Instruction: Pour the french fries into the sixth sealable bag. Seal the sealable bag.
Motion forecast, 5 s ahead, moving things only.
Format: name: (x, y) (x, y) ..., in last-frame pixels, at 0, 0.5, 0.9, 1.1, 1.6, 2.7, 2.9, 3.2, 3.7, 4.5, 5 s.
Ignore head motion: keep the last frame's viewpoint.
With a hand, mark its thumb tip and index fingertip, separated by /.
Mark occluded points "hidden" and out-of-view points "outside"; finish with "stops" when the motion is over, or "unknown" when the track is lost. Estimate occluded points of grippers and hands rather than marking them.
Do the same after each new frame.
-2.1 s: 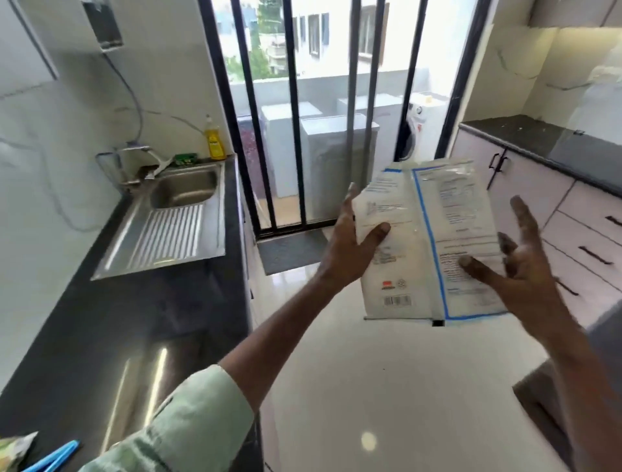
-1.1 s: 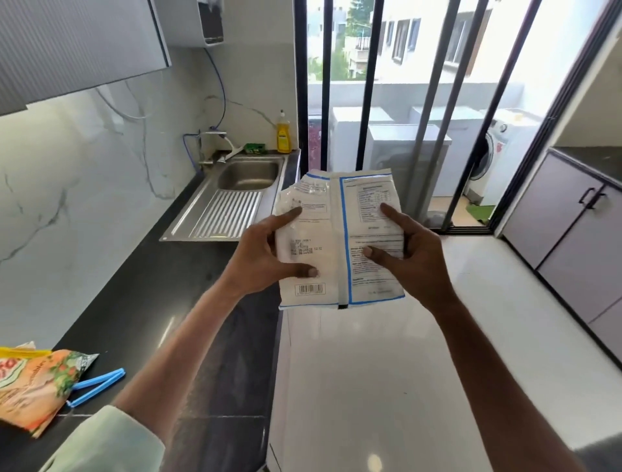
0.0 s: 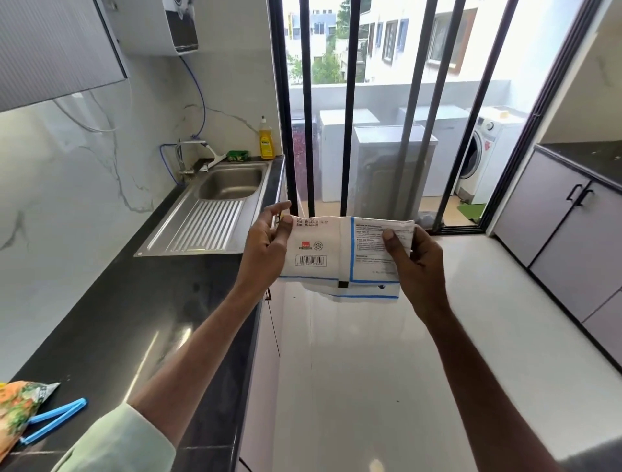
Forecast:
white french fries package with blue lines: (345, 255) (348, 261) (346, 254) (333, 261) (296, 275) (289, 284) (287, 288) (289, 276) (292, 275) (288, 301) (284, 302)
left hand: (291, 218)/(289, 203) (298, 233)/(302, 221) (306, 254)/(306, 234) (301, 266)/(296, 237) (268, 289)/(262, 253) (257, 306)/(259, 265) (257, 312)/(260, 270) (265, 299)/(263, 262) (266, 266)/(259, 267) (285, 257)/(277, 254) (284, 290)/(271, 257)
right hand: (389, 231)/(385, 232) (395, 230)/(394, 237) (379, 240)/(397, 224) (366, 256)/(380, 224) (327, 292)/(333, 246) (315, 297)/(319, 256) (315, 306)/(317, 257) (315, 294)/(318, 256) (311, 288)/(323, 259) (282, 342)/(287, 278) (306, 319)/(287, 268)

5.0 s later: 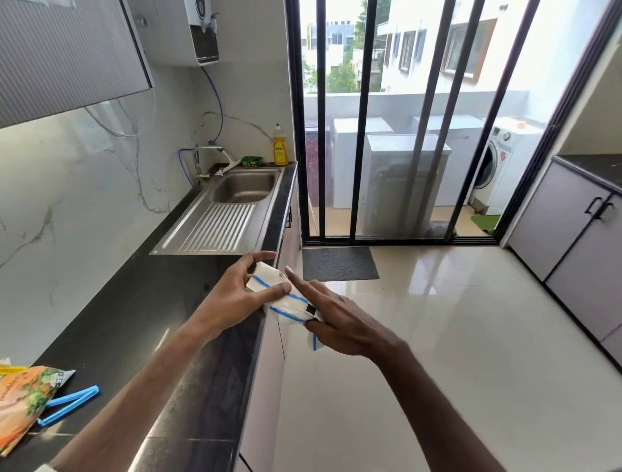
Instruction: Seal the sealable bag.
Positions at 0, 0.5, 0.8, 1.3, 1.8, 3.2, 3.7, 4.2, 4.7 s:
white french fries package with blue lines: (287, 300) (301, 298) (338, 313) (383, 333) (405, 348) (418, 368) (417, 344) (456, 328) (491, 296)
left hand: (287, 288)/(276, 257) (294, 279)/(288, 260) (322, 280)/(317, 260) (381, 300)/(360, 278) (395, 304)/(389, 295) (427, 366)/(421, 347) (415, 332)/(414, 330) (462, 317)/(452, 305) (493, 279)/(491, 273)
right hand: (307, 317)/(290, 268) (309, 317)/(303, 271) (346, 301)/(348, 268) (391, 336)/(390, 323) (415, 348)/(417, 335) (413, 339)/(439, 329) (421, 327)/(439, 308) (455, 331)/(460, 321) (487, 298)/(490, 291)

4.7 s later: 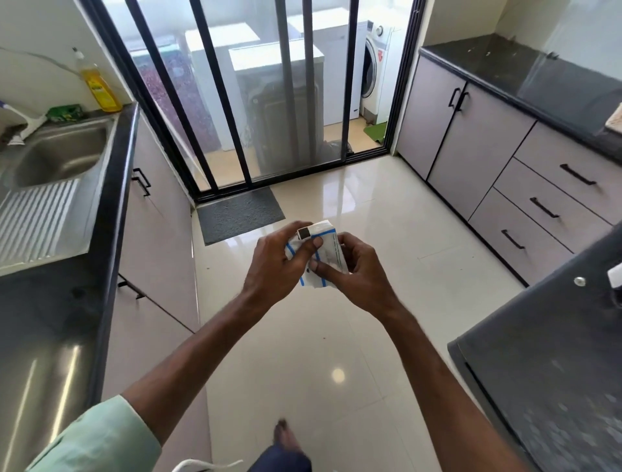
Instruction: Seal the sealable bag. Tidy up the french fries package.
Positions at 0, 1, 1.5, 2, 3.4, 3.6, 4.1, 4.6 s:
white french fries package with blue lines: (319, 253) (370, 111) (391, 72) (386, 64) (353, 78) (329, 88) (283, 125) (216, 158)
left hand: (315, 233)/(315, 225) (367, 111)/(363, 110) (384, 78)/(380, 79) (382, 71)/(378, 76) (343, 82)/(337, 89) (319, 93)/(313, 101) (274, 125)/(266, 139) (201, 163)/(199, 181)
right hand: (315, 258)/(322, 245) (369, 120)/(374, 123) (389, 83)/(393, 82) (385, 73)/(390, 74) (349, 85)/(350, 87) (325, 97)/(327, 95) (281, 133)/(282, 134) (213, 165)/(209, 163)

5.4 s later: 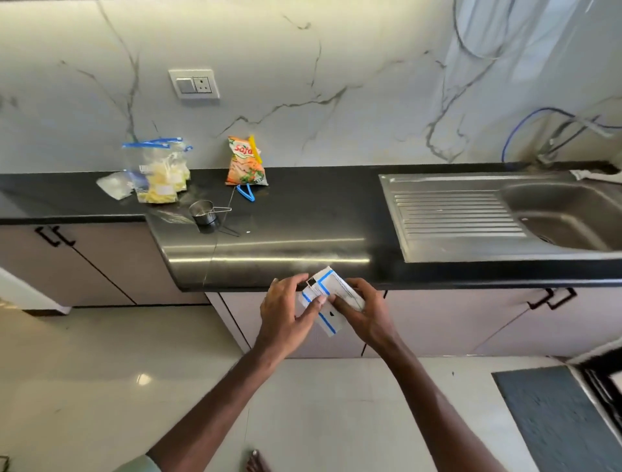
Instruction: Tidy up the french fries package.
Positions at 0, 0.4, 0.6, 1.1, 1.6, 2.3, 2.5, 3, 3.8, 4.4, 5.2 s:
white french fries package with blue lines: (328, 298) (355, 269) (346, 260) (297, 204) (306, 185) (295, 172) stops
orange Safal mixed vegetables package: (246, 163) (246, 163) (246, 163) (246, 163) (246, 163) (246, 163) (246, 163) (246, 163) (246, 163) (247, 166) (232, 162)
yellow bag clip: (255, 149) (255, 149) (255, 149) (255, 149) (255, 149) (255, 149) (255, 149) (255, 149) (255, 149) (246, 139) (218, 129)
left hand: (319, 295)/(305, 276) (266, 261)/(264, 249) (259, 254)/(258, 244) (213, 228)/(206, 222) (194, 224)/(195, 219) (191, 209)/(190, 199) (201, 191)/(193, 172) (211, 177)/(199, 156) (209, 169)/(199, 150) (210, 164)/(200, 145) (220, 153)/(216, 139)
right hand: (332, 294)/(339, 288) (352, 264)/(357, 274) (340, 253)/(352, 261) (297, 196)/(303, 206) (307, 173)/(316, 187) (293, 185)/(301, 189) (268, 182)/(282, 178) (241, 174)/(257, 170) (240, 167)/(252, 161) (243, 147)/(252, 140) (230, 142)/(235, 140)

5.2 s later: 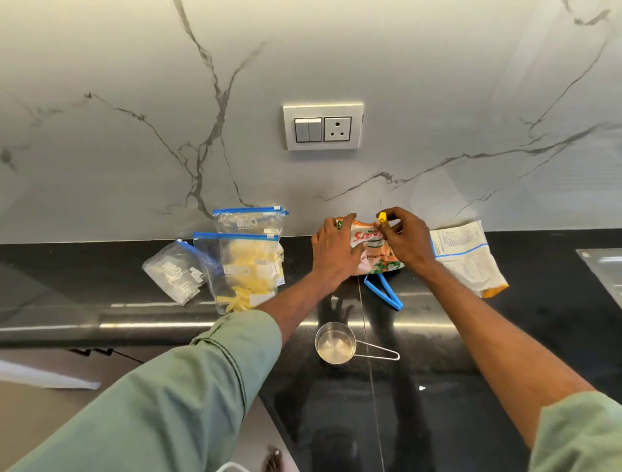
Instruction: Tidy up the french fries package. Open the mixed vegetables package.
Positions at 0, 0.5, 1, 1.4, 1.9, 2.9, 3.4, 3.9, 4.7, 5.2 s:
orange Safal mixed vegetables package: (369, 248) (360, 258) (360, 258) (366, 260) (357, 266) (354, 269) (353, 274) (349, 266) (352, 271) (368, 292)
yellow bag clip: (383, 218) (377, 234) (376, 234) (373, 238) (371, 249) (413, 292) stops
left hand: (364, 245)/(352, 217) (354, 240)/(351, 231) (354, 243)/(350, 232) (370, 249)/(367, 220) (364, 249)/(367, 235) (365, 238)/(361, 238) (356, 253)/(357, 239) (288, 226)/(284, 206) (343, 254)/(341, 219) (370, 262)/(376, 256)
right hand: (377, 223)/(381, 217) (371, 235)/(375, 228) (373, 237)/(376, 229) (374, 240)/(379, 227) (376, 252)/(375, 236) (362, 268)/(369, 247) (370, 257)/(367, 256) (372, 253)/(374, 251) (377, 260)/(382, 256) (435, 264)/(406, 274)

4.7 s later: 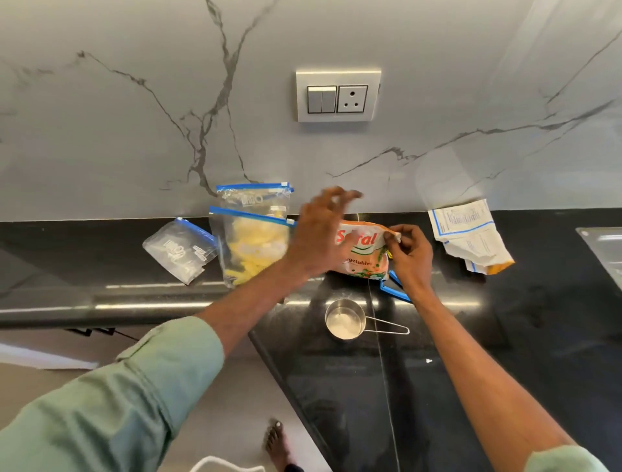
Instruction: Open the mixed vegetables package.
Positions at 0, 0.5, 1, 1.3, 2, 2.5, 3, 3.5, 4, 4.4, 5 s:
orange Safal mixed vegetables package: (360, 249) (381, 269) (420, 255) (416, 255) (398, 284) (388, 282) (383, 278) (379, 278) (375, 279) stops
left hand: (357, 230)/(356, 194) (384, 239)/(390, 232) (402, 228)/(435, 214) (391, 229)/(394, 225) (355, 282)/(352, 272) (344, 289)/(340, 276) (339, 291)/(337, 278) (336, 293)/(339, 277) (329, 279)/(342, 272) (338, 283)/(343, 279) (338, 276)/(345, 279)
right hand: (387, 238)/(392, 233) (449, 240)/(417, 251) (430, 261)/(395, 262) (416, 274)/(408, 262) (409, 299)/(417, 276) (394, 296)/(412, 268) (389, 289)/(407, 260) (389, 290)/(406, 260) (382, 291)/(401, 261) (379, 289)/(398, 263) (380, 285)/(400, 262)

